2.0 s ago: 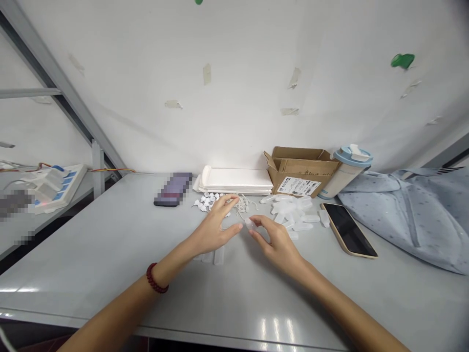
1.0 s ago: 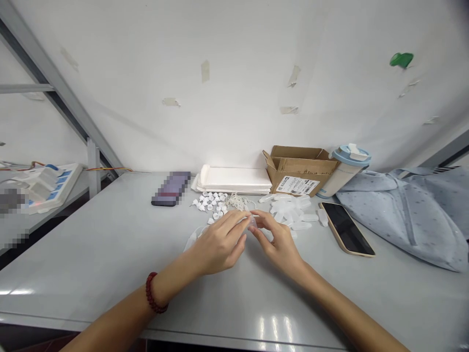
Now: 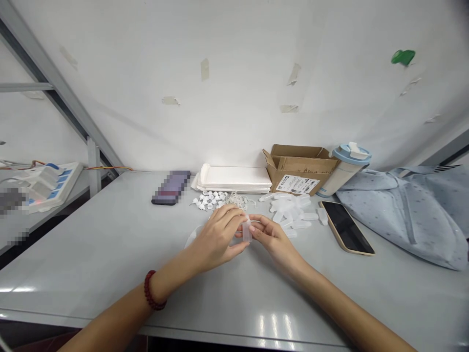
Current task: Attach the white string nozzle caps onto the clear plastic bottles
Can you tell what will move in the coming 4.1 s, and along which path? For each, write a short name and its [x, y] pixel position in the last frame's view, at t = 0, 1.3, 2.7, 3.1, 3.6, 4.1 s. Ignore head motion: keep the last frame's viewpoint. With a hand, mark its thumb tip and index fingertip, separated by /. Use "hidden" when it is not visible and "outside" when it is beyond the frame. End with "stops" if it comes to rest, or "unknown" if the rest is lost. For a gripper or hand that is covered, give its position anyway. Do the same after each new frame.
clear plastic bottle: [246, 232] [225, 251] stops
white string nozzle cap: [248, 220] [225, 236] stops
white string nozzle cap: hidden hidden hidden hidden [234, 199] [225, 191]
left hand: [246, 239]/[251, 222] [211, 263]/[220, 246] [227, 211]/[233, 207] [237, 212]/[240, 206] [235, 212]/[239, 202] [226, 196]/[229, 187]
right hand: [249, 226]/[243, 219] [229, 266]/[228, 245] [238, 241]/[242, 229] [278, 208]/[272, 200] [292, 211]/[276, 203] [290, 212]/[273, 205]

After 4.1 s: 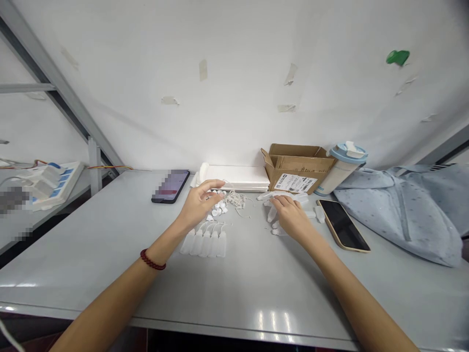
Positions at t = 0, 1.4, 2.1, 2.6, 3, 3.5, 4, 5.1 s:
clear plastic bottle: [272, 213] [245, 218] [247, 223] [246, 223] [245, 230] [243, 230] [231, 243] [229, 246]
white string nozzle cap: [224, 189] [228, 216] [229, 218] [241, 217] [243, 217] [243, 217] [232, 230] [230, 233]
left hand: [224, 194]/[227, 185] [236, 214]/[236, 211] [241, 219]/[240, 219] [242, 224]/[245, 219] [248, 239]/[251, 218] [246, 241]/[247, 220] [234, 253]/[236, 238] [234, 218]/[232, 226]
right hand: [287, 210]/[271, 203] [255, 223]/[248, 216] [252, 231]/[244, 220] [249, 231]/[245, 219] [251, 222]/[243, 216] [247, 222]/[240, 220] [242, 242]/[236, 236] [244, 234]/[240, 223]

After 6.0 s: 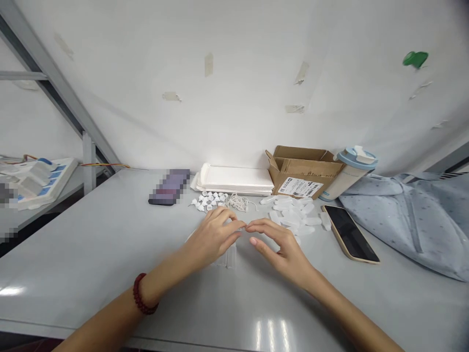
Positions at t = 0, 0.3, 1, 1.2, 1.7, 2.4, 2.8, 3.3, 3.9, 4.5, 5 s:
clear plastic bottle: hidden hidden hidden [285, 223] [260, 226] [248, 232] [248, 232] [247, 233] [248, 232] [251, 242] [243, 252]
white string nozzle cap: [243, 228] [243, 226] [239, 221] [240, 223] [242, 228] [241, 228] [244, 229] [241, 227] [255, 227] [252, 228] [244, 238]
left hand: [238, 232]/[245, 228] [237, 227]/[238, 231] [234, 222]/[236, 229] [234, 222]/[236, 228] [240, 224]/[242, 230] [242, 228]/[244, 233] [247, 237]/[249, 237] [245, 230]/[243, 232] [246, 238]/[253, 220] [250, 254]/[256, 230] [241, 265]/[247, 246]
right hand: [252, 239]/[244, 233] [266, 225]/[260, 218] [291, 223]/[285, 221] [289, 223]/[282, 220] [260, 230]/[255, 221] [249, 240]/[246, 225] [249, 244]/[247, 227] [250, 246]/[248, 225] [252, 237]/[251, 223] [258, 229]/[253, 239] [253, 243]/[247, 251]

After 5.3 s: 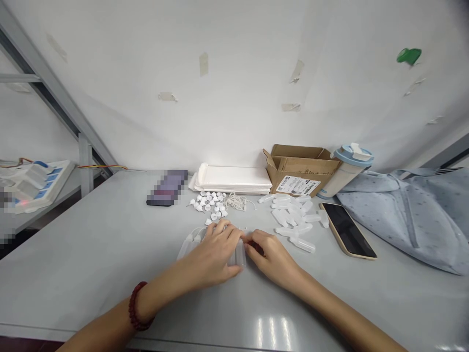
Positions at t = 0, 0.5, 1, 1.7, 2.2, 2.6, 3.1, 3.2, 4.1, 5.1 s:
clear plastic bottle: hidden hidden hidden [280, 230] [279, 230] [275, 229] [260, 226] [259, 227] [252, 234] [249, 236]
white string nozzle cap: hidden hidden hidden hidden [236, 203] [238, 201] [234, 210] [235, 207] [240, 229] [240, 229]
left hand: [239, 266]/[243, 250] [237, 266]/[242, 251] [248, 254]/[244, 239] [246, 225]/[241, 220] [246, 224]/[240, 211] [237, 209]/[243, 206] [234, 213]/[235, 211] [233, 212]/[237, 208] [240, 225]/[239, 229] [246, 233]/[248, 234]
right hand: [250, 245]/[246, 252] [249, 247]/[242, 250] [257, 237]/[249, 238] [289, 232]/[280, 229] [292, 233]/[281, 231] [285, 233]/[275, 231] [263, 230]/[255, 222] [261, 231]/[253, 224] [255, 238]/[245, 226] [252, 241]/[244, 229]

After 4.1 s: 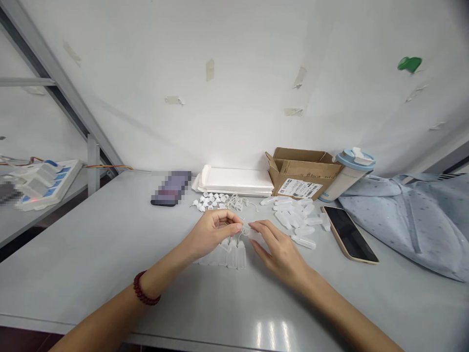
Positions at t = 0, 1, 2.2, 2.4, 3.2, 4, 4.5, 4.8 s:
clear plastic bottle: [254, 235] [251, 237] [253, 242] [253, 245] [250, 257] stops
white string nozzle cap: [243, 230] [242, 229] [253, 228] [253, 231] [251, 239] stops
white string nozzle cap: hidden hidden hidden hidden hidden [225, 246] [231, 223] [241, 228]
left hand: [243, 225]/[242, 230] [248, 234]/[250, 235] [253, 254]/[258, 231] [254, 256]/[257, 234] [253, 272]/[256, 247] [217, 247]/[224, 251] [229, 226]/[229, 232] [237, 230]/[239, 236]
right hand: [257, 239]/[247, 227] [254, 242]/[246, 229] [255, 240]/[245, 228] [256, 236]/[247, 234] [259, 243]/[249, 246] [283, 228]/[275, 227] [313, 238]/[307, 238] [306, 244]/[299, 248]

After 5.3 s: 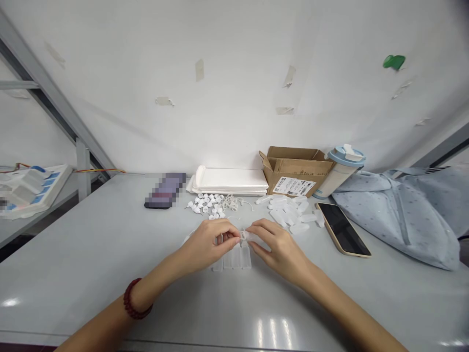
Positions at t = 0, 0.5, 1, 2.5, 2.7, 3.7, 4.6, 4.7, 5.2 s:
clear plastic bottle: [253, 238] [251, 241] [251, 239] [257, 259] stops
clear plastic bottle: hidden hidden hidden hidden hidden hidden [275, 219] [274, 214] [249, 229]
white string nozzle cap: [242, 236] [242, 237] [243, 233] [255, 245] [254, 246] [252, 240] [252, 240] [252, 240] hidden
white string nozzle cap: hidden hidden hidden hidden hidden [226, 220] [237, 222] [235, 222] [236, 226]
left hand: [239, 238]/[241, 243] [242, 242]/[241, 241] [238, 237]/[245, 228] [252, 265]/[255, 253] [252, 266]/[254, 254] [218, 222]/[229, 226] [230, 224]/[237, 224] [231, 223]/[237, 224] [234, 226]/[235, 227]
right hand: [252, 241]/[243, 235] [251, 242]/[244, 239] [251, 242]/[246, 235] [255, 250]/[262, 252] [256, 250]/[260, 253] [278, 214]/[274, 217] [274, 219]/[271, 211] [271, 216]/[268, 207] [255, 235]/[252, 230]

